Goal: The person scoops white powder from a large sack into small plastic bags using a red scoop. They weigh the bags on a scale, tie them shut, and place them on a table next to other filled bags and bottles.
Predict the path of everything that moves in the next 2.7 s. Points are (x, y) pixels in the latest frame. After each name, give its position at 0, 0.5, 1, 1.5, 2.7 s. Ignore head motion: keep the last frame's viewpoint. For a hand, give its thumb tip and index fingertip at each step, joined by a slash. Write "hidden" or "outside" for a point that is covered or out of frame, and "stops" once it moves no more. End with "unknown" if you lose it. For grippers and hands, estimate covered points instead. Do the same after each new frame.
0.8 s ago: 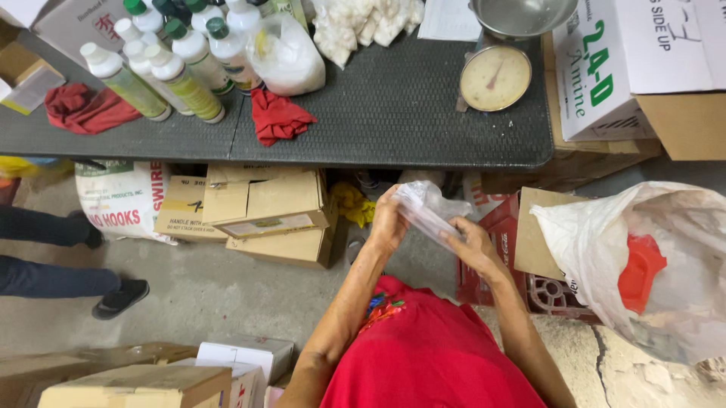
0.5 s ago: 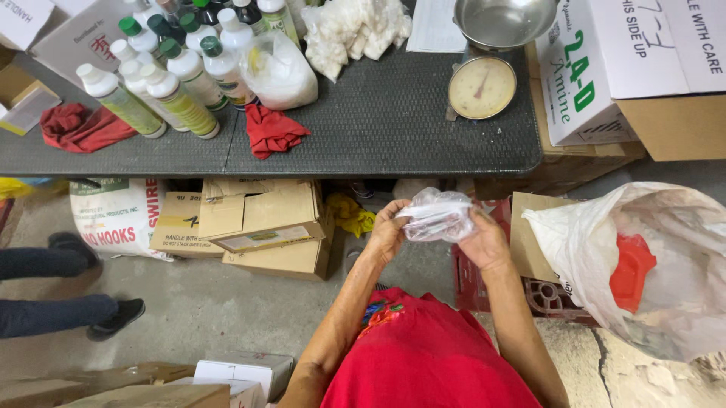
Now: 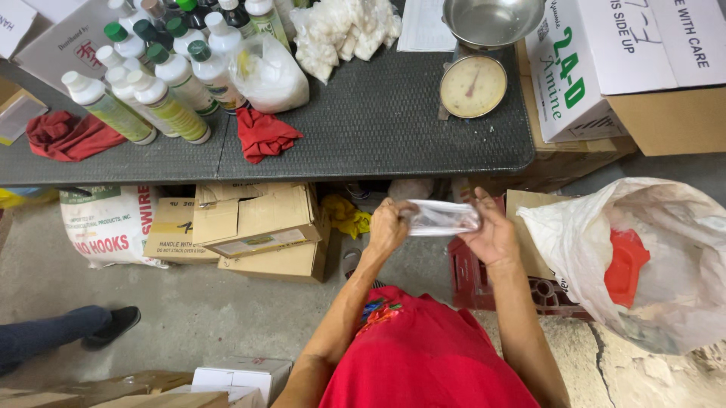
small clear plastic bag: (438, 218) (450, 209) (451, 210) (442, 195) (487, 19)
left hand: (403, 219)/(413, 209) (412, 223)/(426, 218) (413, 202)/(414, 189) (416, 188)/(418, 177) (464, 37)/(464, 28)
right hand: (482, 206)/(479, 195) (467, 216)/(480, 189) (477, 221)/(477, 205) (468, 216)/(461, 206) (504, 32)/(504, 15)

